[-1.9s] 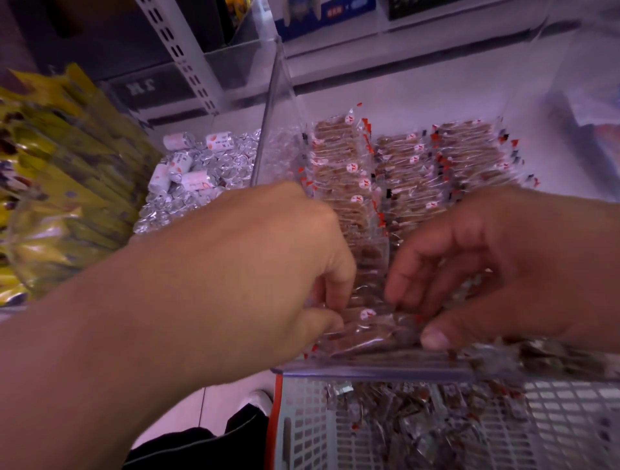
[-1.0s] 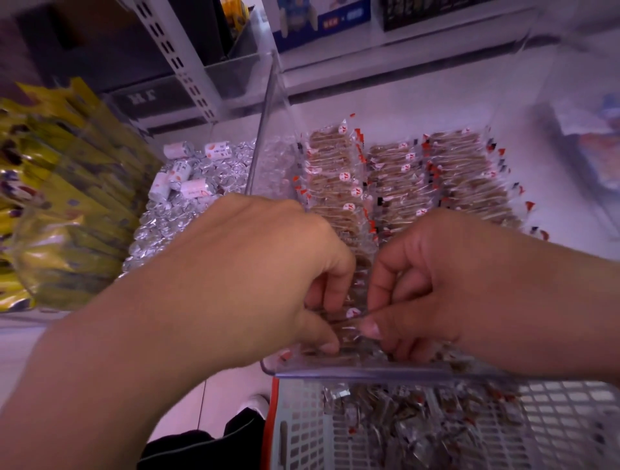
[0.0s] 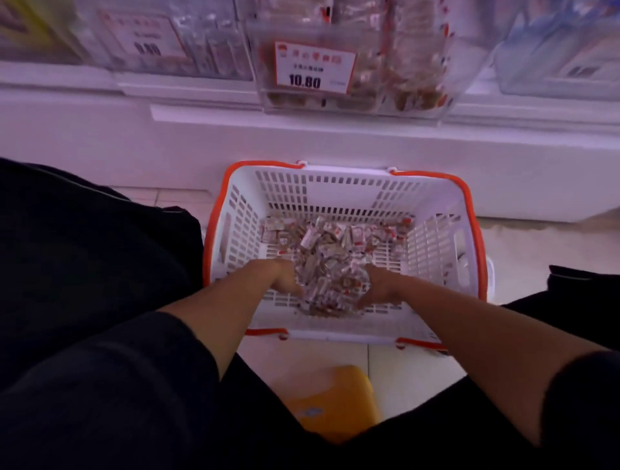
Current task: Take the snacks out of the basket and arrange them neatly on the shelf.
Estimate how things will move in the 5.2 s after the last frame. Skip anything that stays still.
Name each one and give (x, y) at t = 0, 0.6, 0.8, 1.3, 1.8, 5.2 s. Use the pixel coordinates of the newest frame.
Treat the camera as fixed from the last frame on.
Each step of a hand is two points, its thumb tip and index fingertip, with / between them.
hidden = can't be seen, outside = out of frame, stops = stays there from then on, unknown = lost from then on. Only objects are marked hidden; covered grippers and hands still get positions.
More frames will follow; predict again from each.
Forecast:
bunch of clear-wrapped brown snacks: hidden (332, 285) (335, 286) (335, 272) outside outside
left hand: (307, 291)/(288, 266) (329, 293)/(314, 294) (317, 292)/(308, 290) (329, 268)/(325, 275) outside outside
right hand: (355, 306)/(366, 263) (343, 282)/(349, 277) (344, 284)/(355, 287) (344, 272)/(342, 273) outside outside

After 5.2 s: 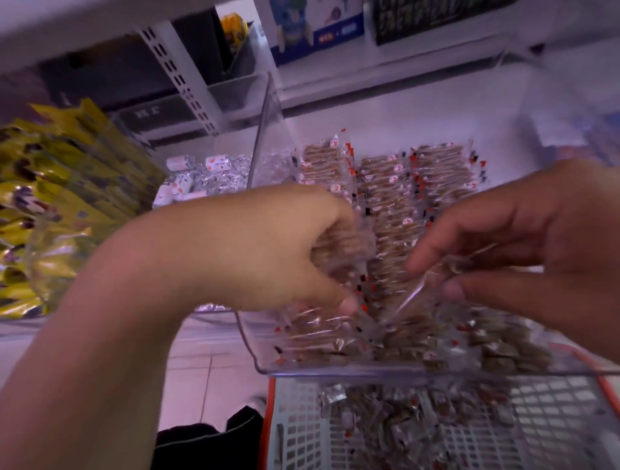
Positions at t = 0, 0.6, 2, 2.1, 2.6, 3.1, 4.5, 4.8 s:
bunch of clear-wrapped brown snacks: (347, 248) (398, 201) (383, 153) stops
left hand: (369, 313)/(349, 278) (430, 271)/(441, 202) (344, 242)/(344, 241) (358, 242)/(353, 243) (404, 446)/(386, 445) (390, 441)/(340, 419) outside (410, 463)/outside
right hand: (432, 306)/(401, 272) (426, 236)/(440, 187) (407, 151)/(399, 128) (409, 157)/(396, 133) (443, 451)/(450, 436) outside/(433, 404) outside outside

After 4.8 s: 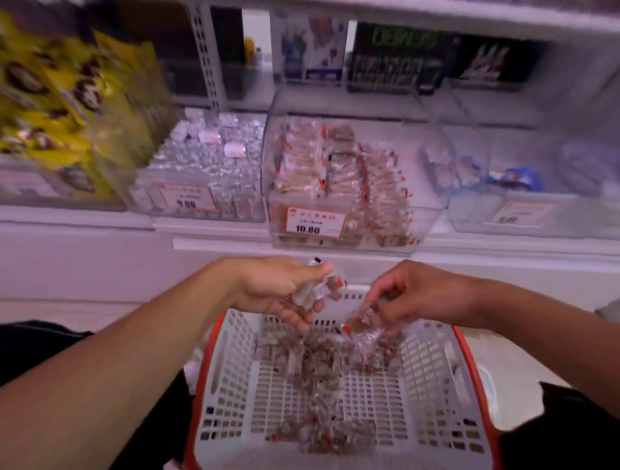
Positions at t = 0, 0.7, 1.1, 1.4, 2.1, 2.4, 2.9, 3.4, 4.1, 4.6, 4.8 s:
bunch of clear-wrapped brown snacks: (339, 305) (370, 173) (365, 181) (368, 178) (351, 129) (342, 149) (343, 138) (340, 138) (335, 140) (341, 139) (341, 139)
left hand: (334, 268)/(338, 299) (364, 133)/(405, 178) (364, 126)/(398, 172) (376, 155)/(385, 170) (339, 106)/(342, 116) (313, 161)/(308, 161) (319, 173)/(306, 168) (320, 172)/(309, 165) (323, 169)/(309, 164) (335, 175)/(315, 178) (333, 296)/(317, 291)
right hand: (377, 327)/(372, 322) (392, 169)/(393, 156) (373, 197)/(364, 136) (371, 190)/(376, 113) (352, 150)/(355, 133) (346, 165)/(345, 159) (348, 148)/(349, 135) (346, 145)/(354, 132) (334, 146)/(342, 120) (389, 94)/(393, 128) (363, 295)/(370, 312)

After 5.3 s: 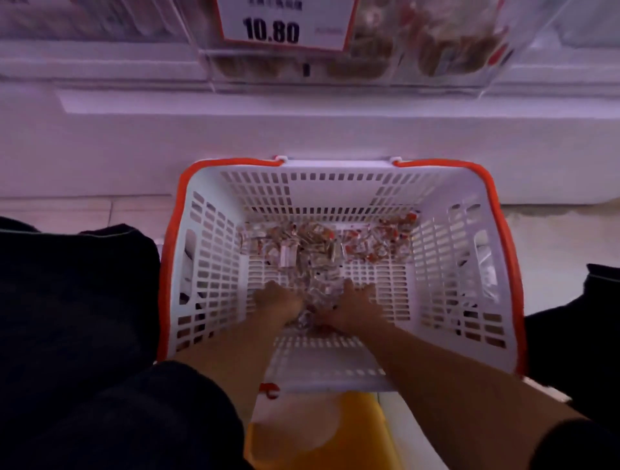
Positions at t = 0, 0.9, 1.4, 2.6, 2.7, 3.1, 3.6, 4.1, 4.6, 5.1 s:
bunch of clear-wrapped brown snacks: (318, 315) (328, 323) (338, 316) hidden hidden hidden hidden outside outside outside
left hand: (303, 293)/(272, 290) (317, 322)/(311, 324) (314, 313)/(295, 320) unknown
right hand: (312, 314)/(348, 281) (337, 319)/(342, 318) (350, 304)/(357, 313) unknown

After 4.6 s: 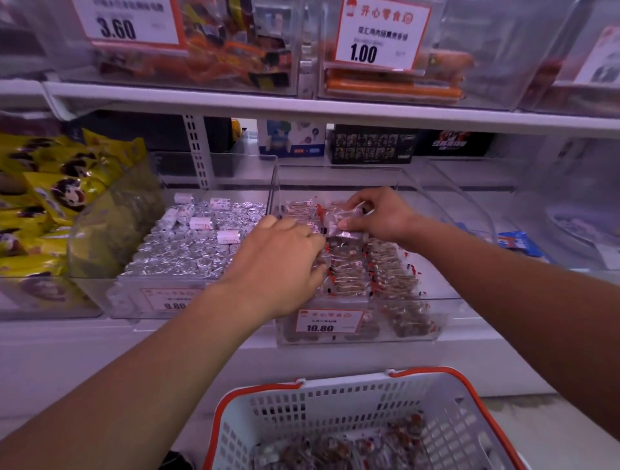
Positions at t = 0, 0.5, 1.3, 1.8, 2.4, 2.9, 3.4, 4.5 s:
bunch of clear-wrapped brown snacks: hidden hidden hidden hidden hidden hidden outside (384, 389)
left hand: (332, 261)/(317, 250) (333, 259)/(316, 251) (334, 259)/(315, 254) (360, 327)/(337, 345) outside outside/(284, 469) outside (388, 367)/(356, 378)
right hand: (338, 227)/(344, 213) (336, 246)/(334, 214) (337, 241)/(337, 205) (425, 270)/(418, 288) outside/(420, 421) outside/(359, 464) outside (428, 433)/(415, 411)

